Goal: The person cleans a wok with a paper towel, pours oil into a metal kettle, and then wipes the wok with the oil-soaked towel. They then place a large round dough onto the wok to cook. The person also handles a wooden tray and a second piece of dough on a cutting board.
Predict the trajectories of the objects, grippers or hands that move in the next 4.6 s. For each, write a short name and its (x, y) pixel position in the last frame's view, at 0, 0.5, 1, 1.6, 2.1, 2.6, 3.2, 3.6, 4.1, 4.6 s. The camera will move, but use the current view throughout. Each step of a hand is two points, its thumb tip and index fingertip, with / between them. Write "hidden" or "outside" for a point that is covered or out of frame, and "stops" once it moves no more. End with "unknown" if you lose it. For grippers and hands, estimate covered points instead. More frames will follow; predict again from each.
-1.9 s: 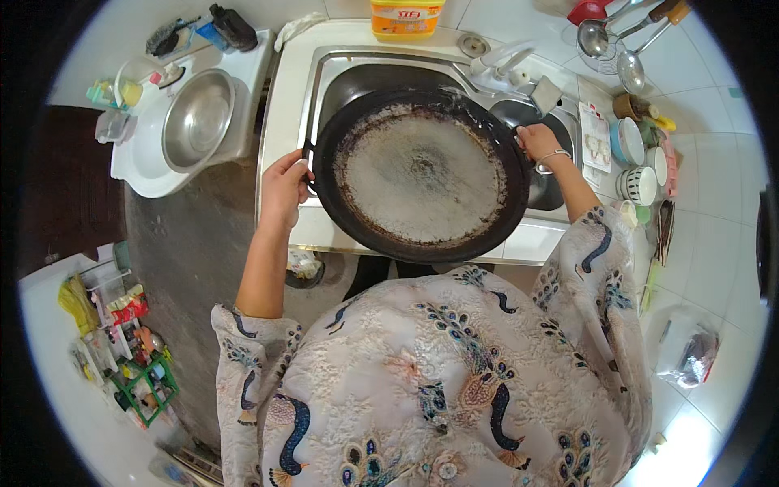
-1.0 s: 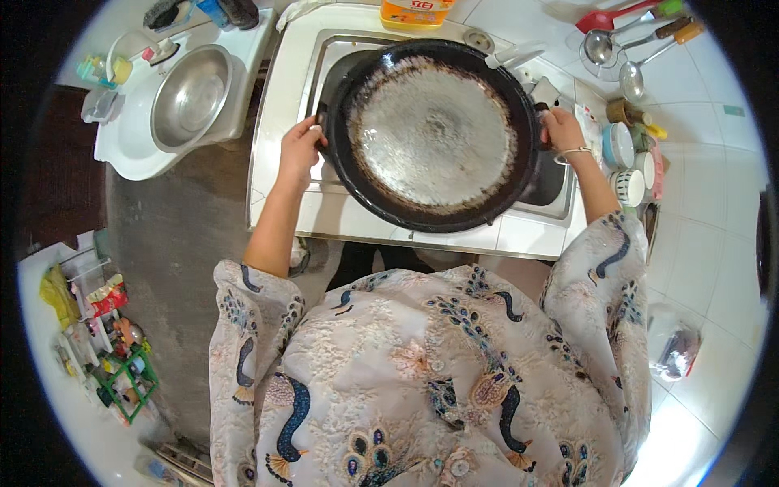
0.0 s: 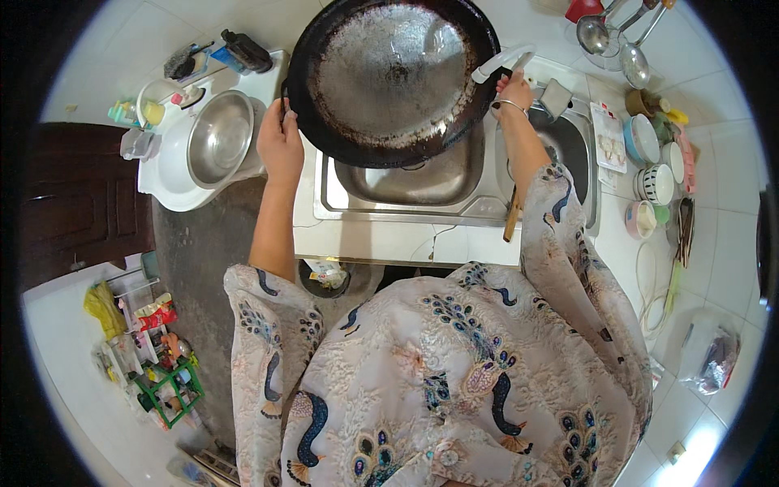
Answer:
black two-handled wok: (393, 75) (374, 145) (358, 148) (331, 157) (325, 174) (346, 176) (370, 148) (350, 35) outside (319, 10)
left hand: (292, 113)/(285, 102) (268, 96)/(270, 107) (278, 38)/(274, 52) (238, 55)/(242, 56) (219, 85)/(219, 86) (234, 117)/(234, 111) (266, 170)/(273, 180) (250, 131)/(257, 129) (198, 94)/(200, 88) (227, 124)/(230, 118)
right hand: (518, 69)/(505, 77) (476, 129)/(478, 142) (445, 178)/(449, 185) (423, 174)/(426, 181) (419, 175)/(424, 184) (444, 160)/(450, 167) (465, 85)/(474, 99) (515, 12)/(533, 21) outside/(600, 2) (516, 4)/(532, 7)

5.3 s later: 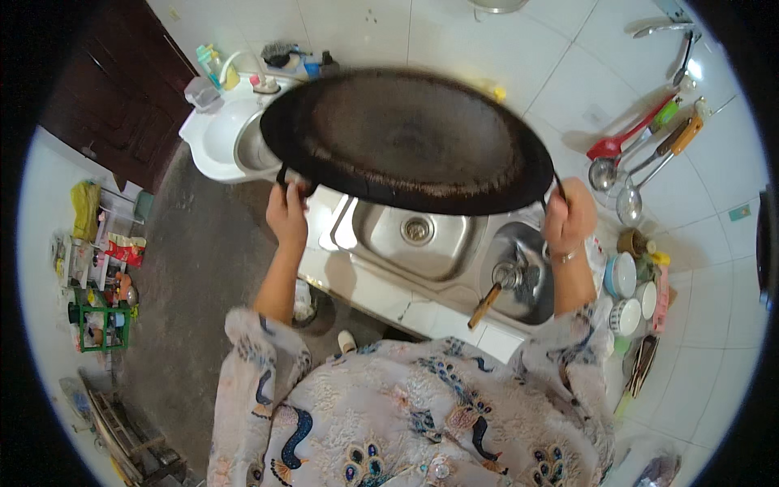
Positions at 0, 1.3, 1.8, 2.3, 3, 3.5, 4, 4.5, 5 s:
black two-handled wok: (407, 140) (138, 392) (135, 485) outside hidden hidden (140, 463) (168, 456) (188, 483)
left hand: (295, 188)/(298, 186) (162, 427)/(163, 423) outside outside outside outside outside outside outside
right hand: (547, 193)/(554, 191) (136, 341)/(147, 328) (102, 437)/(101, 432) (91, 436)/(93, 433) unknown

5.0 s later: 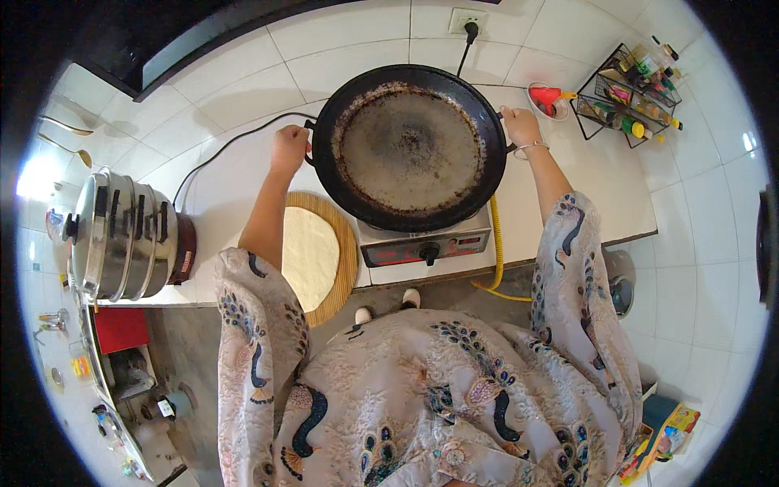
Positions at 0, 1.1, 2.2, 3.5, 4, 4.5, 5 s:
black two-handled wok: (409, 147) (415, 53) (410, 148) (409, 150) (409, 141) (405, 141) (390, 144)
left hand: (306, 131)/(308, 143) (308, 20)/(310, 26) (314, 135)/(316, 137) (313, 134)/(313, 137) (320, 133)/(316, 139) (316, 137)/(316, 145) (315, 111)/(309, 108)
right hand: (502, 108)/(509, 124) (540, 47)/(540, 61) (502, 123)/(501, 139) (502, 135)/(504, 147) (497, 140)/(496, 151) (487, 136)/(487, 145) (533, 116)/(537, 114)

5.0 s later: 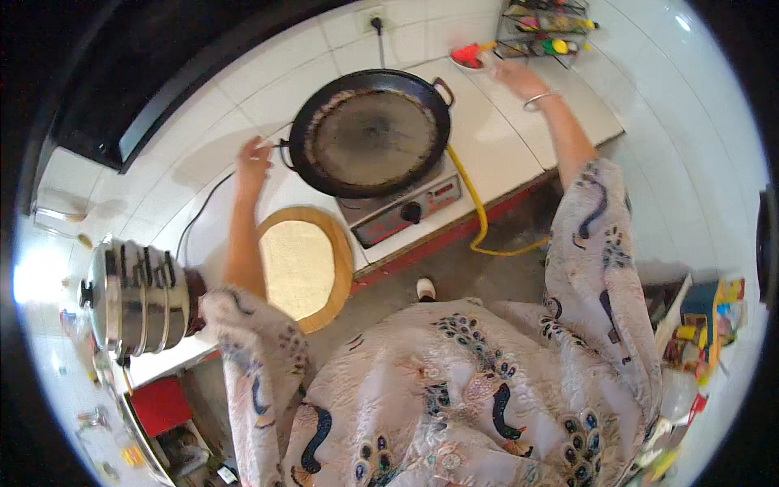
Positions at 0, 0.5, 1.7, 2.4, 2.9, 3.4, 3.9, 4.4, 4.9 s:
black stove knob: (411, 212) (411, 212) (411, 212) (411, 212) (411, 212) (411, 212) (389, 212) (380, 219) (375, 224)
gas cylinder valve: (615, 221) (615, 221) (597, 204) (597, 208) (593, 210) (587, 212) stops
left hand: (273, 146)/(268, 142) (369, 178)/(359, 161) (572, 198)/(572, 180) (548, 208)/(545, 194) (537, 176)/(535, 161) (387, 244)/(384, 239) (386, 230)/(383, 227) stops
right hand: (491, 74)/(496, 68) (505, 177)/(507, 169) (587, 208)/(597, 209) (587, 212)/(593, 207) (568, 166)/(558, 163) (404, 212)/(412, 210) (398, 215)/(416, 209) (404, 215)/(406, 211) (403, 210)/(405, 205)

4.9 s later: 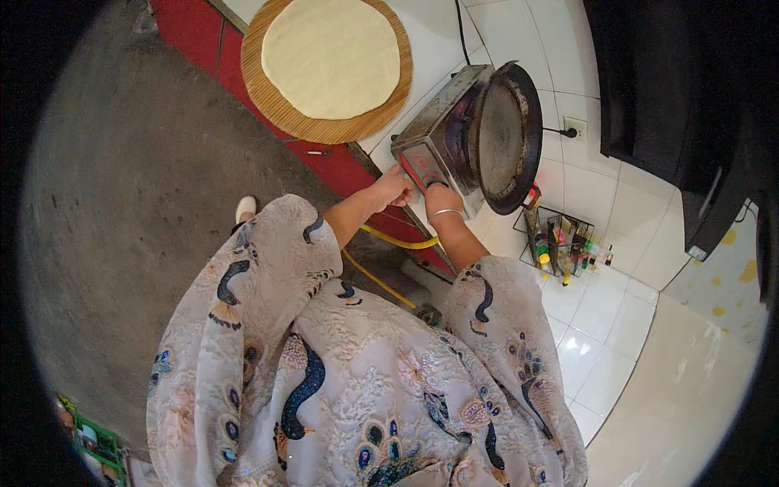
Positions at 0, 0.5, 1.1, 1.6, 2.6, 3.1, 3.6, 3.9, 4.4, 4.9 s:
left hand: (412, 186)/(399, 167) (411, 185)/(405, 168) (417, 151)/(419, 129) (388, 93)/(388, 77) (371, 66)/(374, 53) (403, 150)/(409, 140) (427, 376)/(444, 380) outside outside outside
right hand: (432, 197)/(434, 195) (442, 192)/(432, 207) (447, 198)/(434, 205) (430, 214)/(424, 215) (440, 186)/(432, 181) (454, 230)/(447, 220) (411, 402)/(412, 398) outside outside outside

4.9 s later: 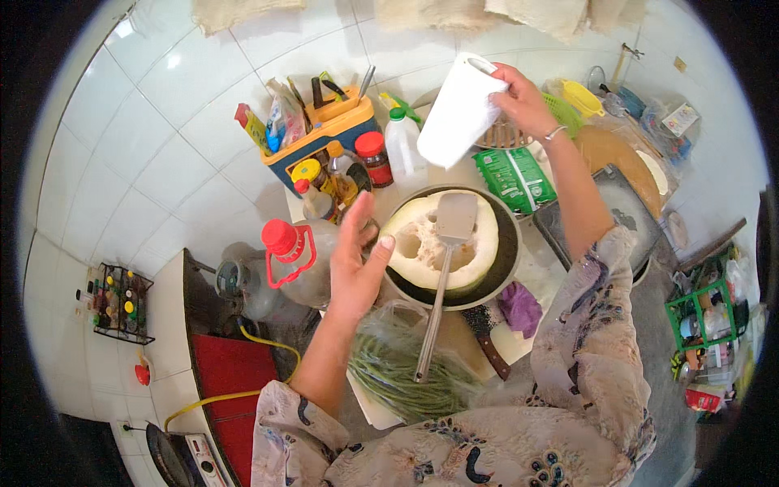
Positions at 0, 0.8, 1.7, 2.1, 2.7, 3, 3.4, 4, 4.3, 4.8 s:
white paper towel roll: (460, 111) (341, 410) (364, 347) (367, 161) (429, 135) (416, 152) (422, 146) stops
white paper towel sheet: hidden (429, 419) (543, 316) (535, 321) (602, 182) (606, 183) (566, 162) (461, 269) (324, 398) (292, 465)
left hand: (389, 236)/(364, 195) (281, 401)/(334, 365) (363, 343)/(339, 285) (374, 132)/(298, 114) (437, 134)/(407, 118) (430, 155)/(403, 141) (504, 166)/(489, 133) (418, 290)/(422, 269) (271, 389)/(268, 367) (254, 465)/(245, 452)
right hand: (492, 99)/(485, 79) (426, 395)/(417, 378) (611, 273)/(594, 254) (549, 322)/(543, 314) (616, 191)/(608, 190) (625, 190)/(617, 190) (583, 165)/(574, 168) (521, 212)/(514, 226) (352, 381)/(348, 316) (251, 435)/(255, 423)

